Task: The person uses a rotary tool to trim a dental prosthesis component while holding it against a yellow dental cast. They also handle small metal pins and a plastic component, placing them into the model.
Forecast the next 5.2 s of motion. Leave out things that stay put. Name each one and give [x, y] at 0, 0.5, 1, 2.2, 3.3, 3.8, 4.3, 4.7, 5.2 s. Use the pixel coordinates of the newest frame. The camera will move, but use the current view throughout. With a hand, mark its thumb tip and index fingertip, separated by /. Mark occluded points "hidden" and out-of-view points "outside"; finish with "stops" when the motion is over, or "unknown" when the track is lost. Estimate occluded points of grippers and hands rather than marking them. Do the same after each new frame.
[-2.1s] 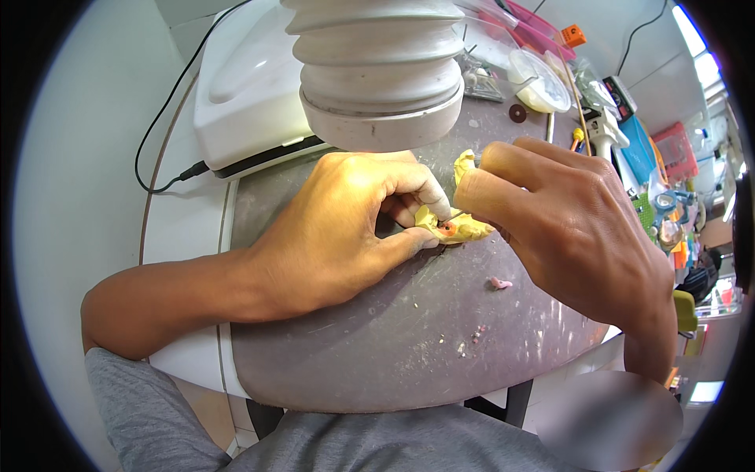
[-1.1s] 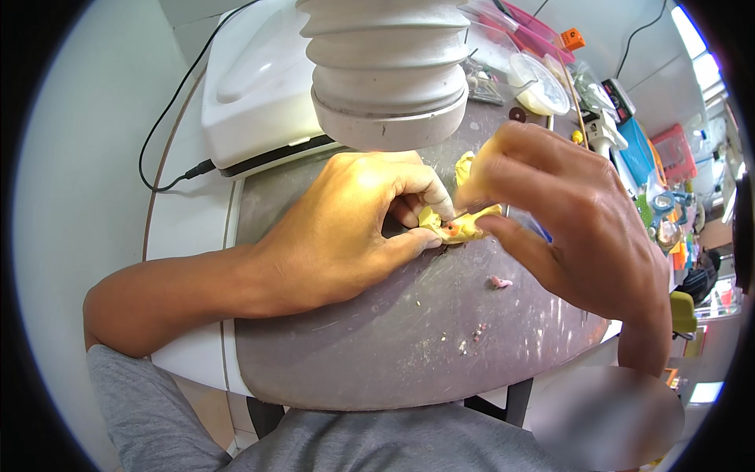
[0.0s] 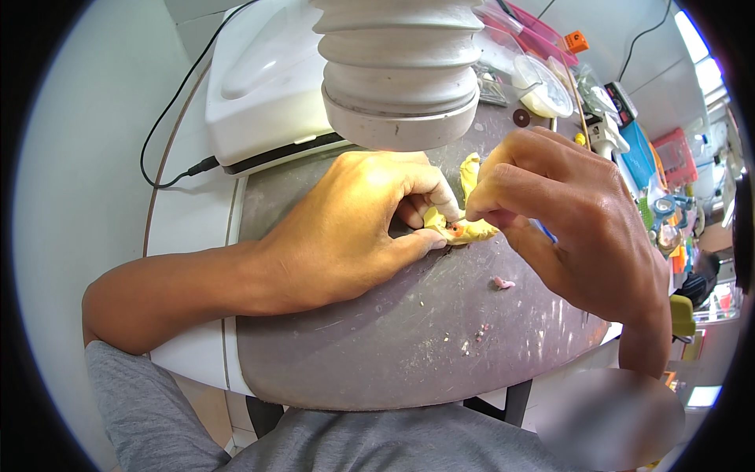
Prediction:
yellow dental cast: [471, 228] [471, 220] [474, 220] [476, 202] [477, 222] stops
small metal screwdriver: [462, 218] [495, 206] [497, 210] [488, 200] [485, 207] [469, 214] [503, 198] [502, 213] [496, 208]
right hand: [482, 217]/[498, 202] [488, 218]/[508, 201] [495, 218]/[501, 207] [474, 214]/[496, 183] [489, 212]/[501, 197] [487, 219]/[524, 198] [526, 204]/[518, 192] [514, 218]/[505, 205] [508, 214]/[505, 206]

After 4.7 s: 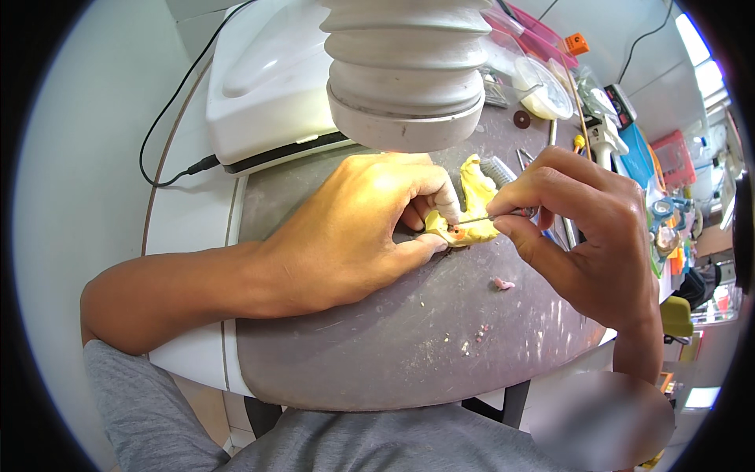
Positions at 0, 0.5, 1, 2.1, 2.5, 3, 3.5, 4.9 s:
yellow dental cast: [478, 215] [476, 220] [470, 222] [480, 215] [459, 224] [447, 227] [443, 228] [475, 207]
small metal screwdriver: [503, 215] [497, 210] [488, 208] [542, 248] [532, 241] [515, 230] stops
left hand: [436, 243]/[443, 222] [438, 243]/[447, 221] [439, 245]/[441, 220] [436, 252]/[448, 207] [438, 254]/[485, 166] [439, 243]/[471, 182] [450, 244]/[467, 185] [442, 228]/[461, 190]
right hand: [514, 220]/[506, 207] [509, 216]/[506, 208] [483, 226]/[499, 201] [547, 260]/[561, 256] [486, 240]/[489, 226] [473, 231]/[478, 226] [470, 224]/[475, 220] [509, 292]/[510, 277]

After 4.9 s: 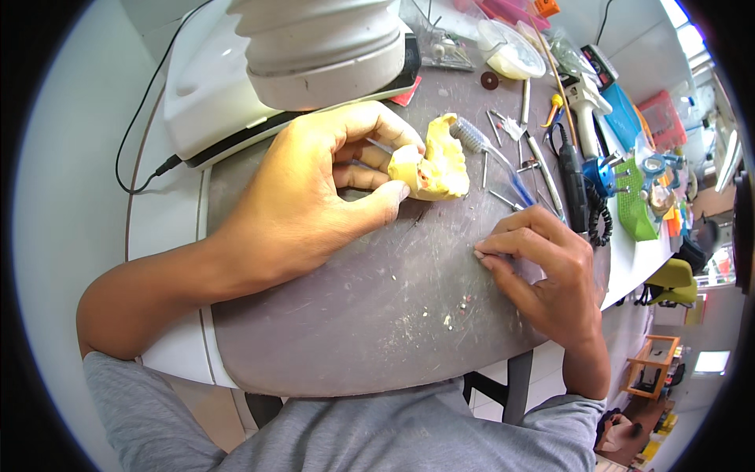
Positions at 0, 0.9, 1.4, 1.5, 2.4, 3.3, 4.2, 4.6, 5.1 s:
yellow dental cast: [439, 171] [427, 166] [425, 165] [425, 168] [422, 156] [431, 163] [436, 176] stops
small metal screwdriver: [510, 203] [510, 203] [510, 203] [510, 203] hidden hidden [506, 206] [533, 195] [532, 169]
small pink dental prosthesis: [480, 254] [431, 178] [429, 179] [429, 183] [412, 170] [432, 196] [432, 186] [428, 178] [429, 180]
left hand: [405, 196]/[422, 155] [407, 198]/[422, 164] [404, 200]/[417, 166] [404, 204]/[417, 169] [379, 201]/[399, 154] [397, 232]/[427, 190] [383, 220]/[422, 179] [385, 210]/[417, 176] [388, 209]/[415, 176]
right hand: [492, 261]/[491, 244] [446, 188]/[447, 177] [451, 186]/[449, 179] [448, 191]/[446, 183] [472, 206]/[484, 200] [449, 210]/[454, 197] [520, 221]/[528, 209] [541, 205]/[537, 187] [537, 186]/[548, 159]

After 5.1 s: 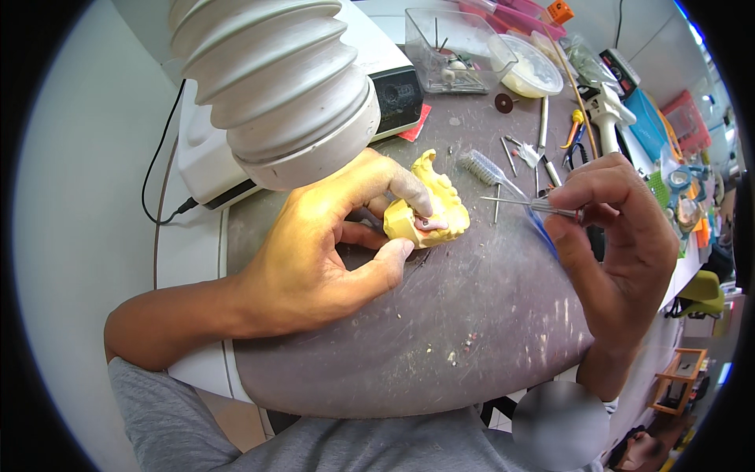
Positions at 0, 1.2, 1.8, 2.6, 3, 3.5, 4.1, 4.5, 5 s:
small metal screwdriver: [540, 208] [482, 227] [456, 228] [457, 233] [453, 236] [451, 239] [476, 231] [475, 225] [555, 195]
small pink dental prosthesis: [431, 224] [440, 242] [440, 237] [438, 240] [438, 241] [436, 244] [435, 243] [438, 239] [433, 236]
left hand: [396, 249]/[421, 216] [408, 259]/[431, 230] [408, 260]/[436, 229] [402, 261]/[434, 228] [405, 264]/[435, 224] [402, 264]/[430, 228] [407, 263]/[430, 232] [404, 260]/[433, 228] [402, 255]/[424, 228]
right hand: [547, 225]/[558, 196] [467, 241]/[503, 220] [487, 226]/[482, 211] [482, 244]/[492, 223] [500, 254]/[494, 233] [469, 259]/[487, 216] [453, 262]/[496, 221] [453, 257]/[482, 220] [527, 214]/[543, 206]

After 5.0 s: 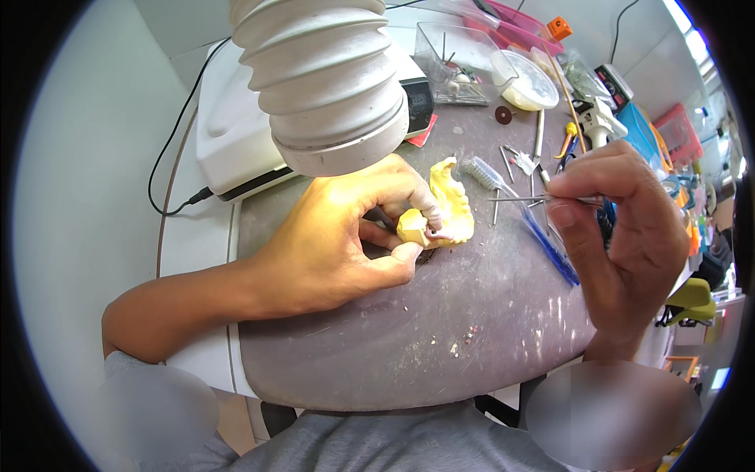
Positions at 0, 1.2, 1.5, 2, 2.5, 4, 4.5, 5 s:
small metal screwdriver: [550, 198] [492, 262] [492, 262] [492, 262] [492, 262] [490, 258] [456, 301] [456, 303]
small pink dental prosthesis: [438, 235] [496, 229] [459, 322] [473, 364] hidden hidden hidden hidden
left hand: [408, 252]/[430, 227] [407, 253]/[428, 215] [438, 331]/[443, 306] [449, 330]/[453, 277] [428, 258]/[442, 238] [421, 297]/[427, 281] [419, 303]/[425, 268] [419, 305]/[430, 264]
right hand: [525, 214]/[540, 207] [496, 250]/[490, 229] [459, 324]/[466, 297] [460, 360]/[476, 331] [516, 205]/[512, 192] [492, 278]/[504, 259] [478, 308]/[472, 296] [474, 312]/[471, 301]

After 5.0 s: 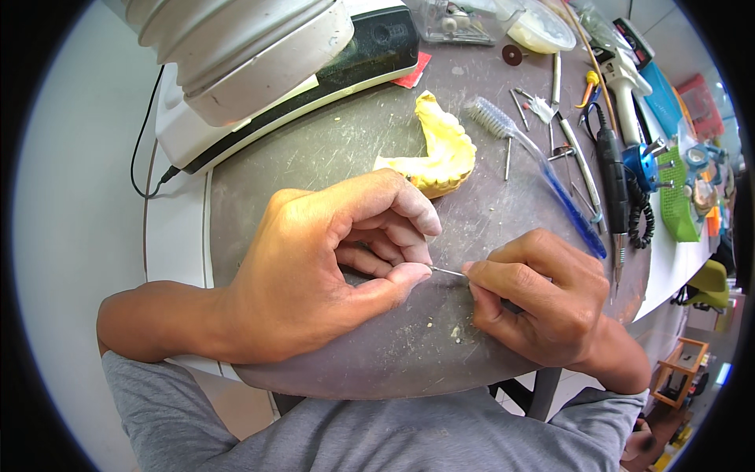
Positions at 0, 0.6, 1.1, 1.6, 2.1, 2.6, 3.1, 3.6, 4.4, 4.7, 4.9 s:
small metal screwdriver: [460, 275] [446, 275] [443, 278] [448, 276] [474, 250] [468, 244] [468, 244] [468, 244] hidden hidden hidden
tiny metal screw: [432, 268] [439, 273] [438, 275] [436, 274] [443, 271] [447, 270] [444, 267] [444, 267] hidden hidden hidden
left hand: [413, 278]/[425, 229] [410, 276]/[436, 257] [410, 273]/[440, 244] [408, 267]/[438, 237] [409, 269]/[421, 262] [415, 273]/[425, 263] [408, 281]/[383, 264] [381, 255]/[404, 227] [417, 242]/[423, 230] [417, 249]/[421, 234] [416, 252]/[419, 235]
right hand: [482, 286]/[477, 274] [483, 304]/[466, 272] [480, 305]/[465, 270] [482, 300]/[472, 270] [488, 265]/[494, 250] [467, 279]/[469, 266] [484, 262]/[484, 249] [495, 258]/[494, 240] [454, 278]/[461, 253] [453, 272]/[465, 255] [452, 270]/[468, 255]

